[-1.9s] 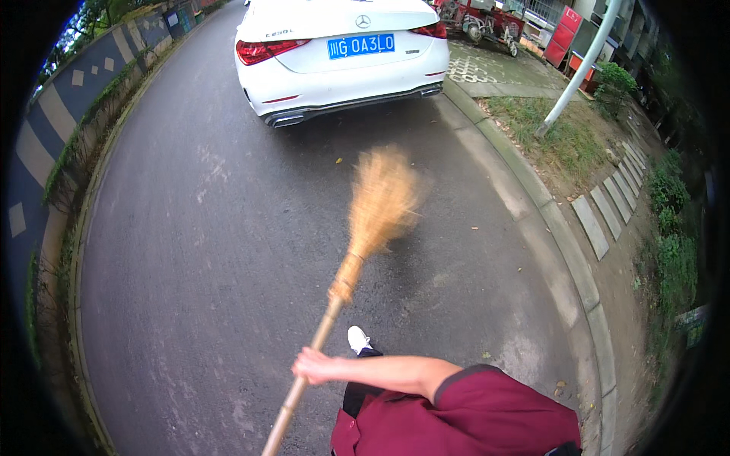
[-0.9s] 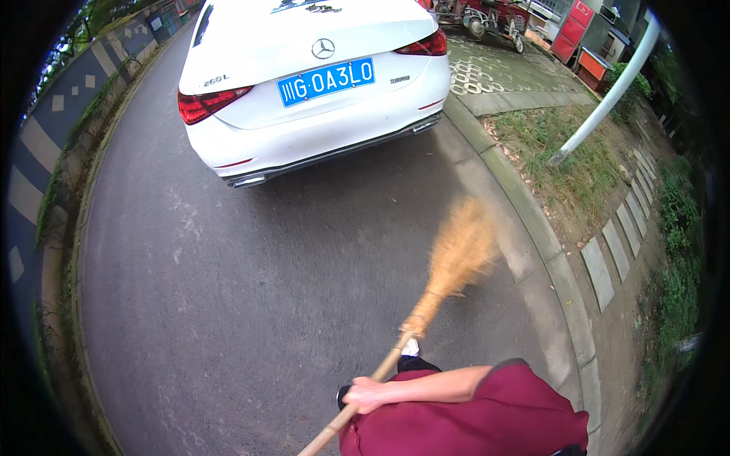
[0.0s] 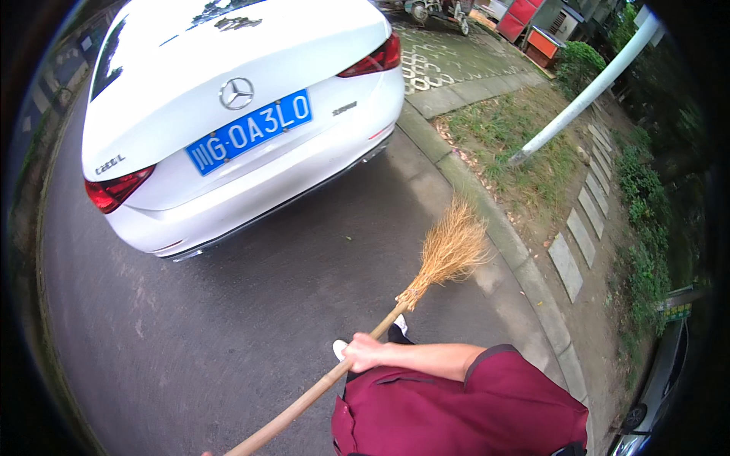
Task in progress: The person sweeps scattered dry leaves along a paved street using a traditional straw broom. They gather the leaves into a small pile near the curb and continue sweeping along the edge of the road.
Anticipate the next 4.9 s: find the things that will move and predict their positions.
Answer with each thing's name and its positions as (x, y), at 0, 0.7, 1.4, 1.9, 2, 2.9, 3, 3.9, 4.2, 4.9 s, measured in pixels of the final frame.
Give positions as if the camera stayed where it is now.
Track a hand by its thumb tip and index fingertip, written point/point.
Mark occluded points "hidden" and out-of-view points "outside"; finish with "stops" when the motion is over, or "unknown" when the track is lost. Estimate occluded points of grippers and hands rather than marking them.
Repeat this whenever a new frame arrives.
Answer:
straw broom with bamboo handle: (391, 317) (476, 338) (505, 415) outside outside outside outside outside outside hidden
right hand: (356, 363)/(352, 360) (419, 370)/(417, 366) (452, 431)/(452, 430) outside outside outside outside outside outside outside

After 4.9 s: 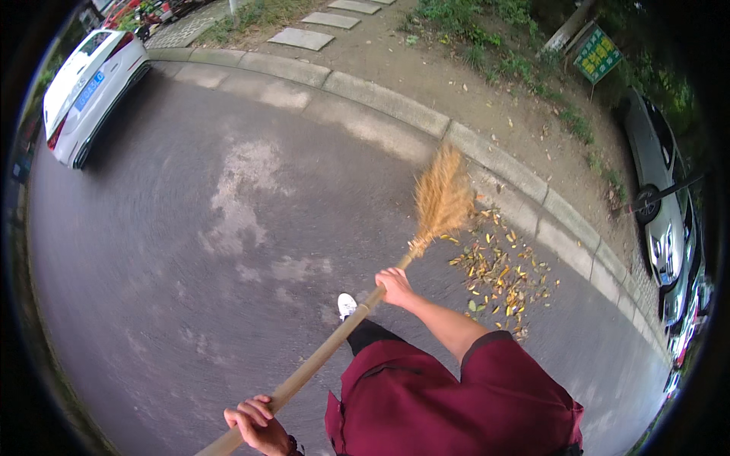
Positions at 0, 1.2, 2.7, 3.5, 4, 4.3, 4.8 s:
straw broom with bamboo handle: (401, 264) (567, 337) (608, 370) (627, 346) (623, 354) (627, 369) (637, 336)
pile of dry leaves: (502, 271) (586, 317) (624, 333) (637, 308) (602, 278) (602, 278) (648, 305)
left hand: (235, 411)/(247, 421) outside (619, 444)/(621, 439) (653, 395)/(652, 395) (660, 380)/(662, 381) (672, 363)/(671, 368) (658, 374)/(656, 378)
right hand: (380, 290)/(380, 285) (527, 360)/(529, 358) (594, 380)/(594, 381) (615, 355)/(616, 354) (631, 359)/(631, 361) (627, 370)/(626, 372) (633, 342)/(632, 342)

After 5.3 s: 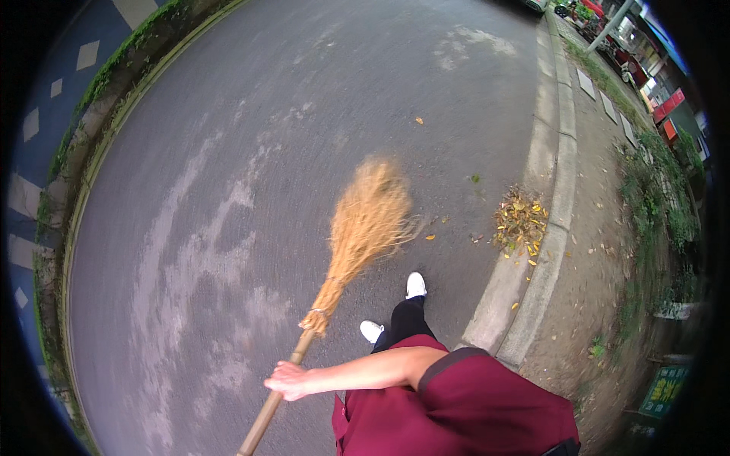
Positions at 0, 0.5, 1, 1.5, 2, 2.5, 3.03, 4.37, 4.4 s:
straw broom with bamboo handle: (314, 326) (395, 344) (373, 220) (435, 278) (413, 160) (314, 91) (293, 29) (194, 29) (193, 29)
left hand: outside outside (215, 419)/(233, 430) (129, 285)/(131, 284) (245, 62)/(245, 66) (259, 54)/(258, 60) (241, 6)/(241, 11) (166, 29)/(168, 29) (165, 30)/(168, 30)
right hand: (286, 392)/(279, 388) (357, 399)/(351, 397) (355, 258)/(352, 255) (364, 301)/(371, 294) (415, 204)/(416, 202) (388, 131)/(390, 138) (333, 58)/(340, 59) (227, 23)/(229, 24) (225, 23)/(227, 25)

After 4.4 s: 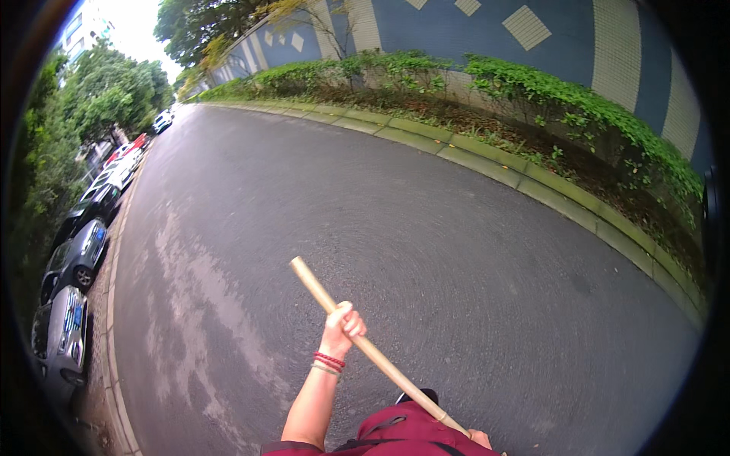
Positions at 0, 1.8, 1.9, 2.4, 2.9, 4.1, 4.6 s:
straw broom with bamboo handle: (405, 384) (629, 183) (602, 170) (551, 141) (471, 111) (325, 90) (306, 97)
left hand: (347, 306)/(343, 319) (601, 145)/(603, 149) (596, 135)/(600, 139) (513, 119)/(515, 123) (434, 85)/(438, 89) (289, 86)/(290, 88) (268, 95)/(268, 96)
right hand: (462, 436)/(462, 436) (611, 209)/(614, 210) (586, 194)/(587, 192) (536, 156)/(538, 156) (456, 135)/(458, 134) (317, 105)/(319, 104) (304, 112)/(306, 112)

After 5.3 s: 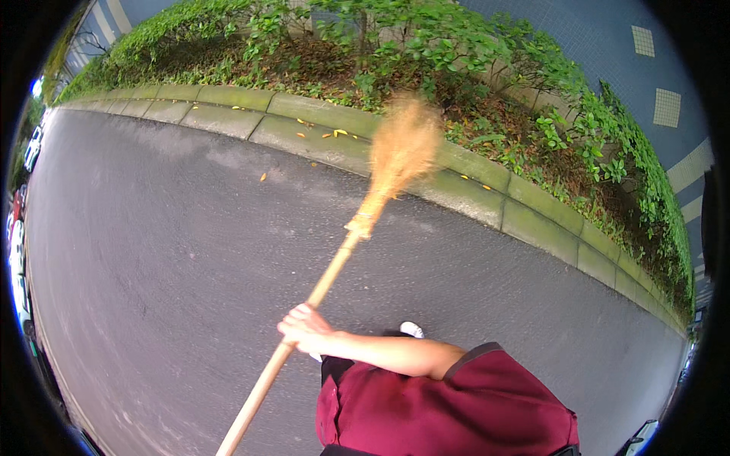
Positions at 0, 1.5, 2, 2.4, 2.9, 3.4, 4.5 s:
straw broom with bamboo handle: (334, 268) (106, 171) (112, 137) (129, 125) (96, 138) (90, 144) (83, 122)
left hand: outside (40, 184)/(40, 186) (46, 171)/(47, 172) (93, 131)/(95, 132) (37, 187)/(38, 185) (62, 151)/(61, 155) (65, 129)/(65, 130)
right hand: (296, 335)/(294, 331) (104, 196)/(104, 194) (101, 158)/(101, 156) (157, 135)/(157, 135) (78, 162)/(77, 158) (106, 154)/(107, 154) (96, 127)/(97, 128)

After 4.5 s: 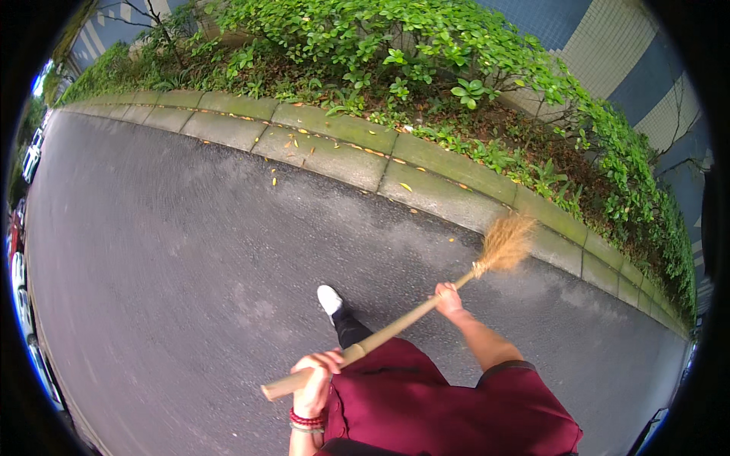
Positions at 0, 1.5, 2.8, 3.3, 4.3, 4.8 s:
straw broom with bamboo handle: (431, 303) (100, 150) (87, 136) (79, 139) (71, 128) (71, 129)
left hand: (321, 369)/(324, 375) (34, 194)/(35, 198) (41, 171)/(41, 174) (45, 160)/(45, 162) (44, 152)/(44, 154) (47, 154)/(47, 155)
right hand: (430, 292)/(435, 294) (97, 180)/(99, 178) (77, 154)/(77, 152) (83, 159)/(83, 157) (74, 143)/(74, 142) (73, 142)/(73, 141)

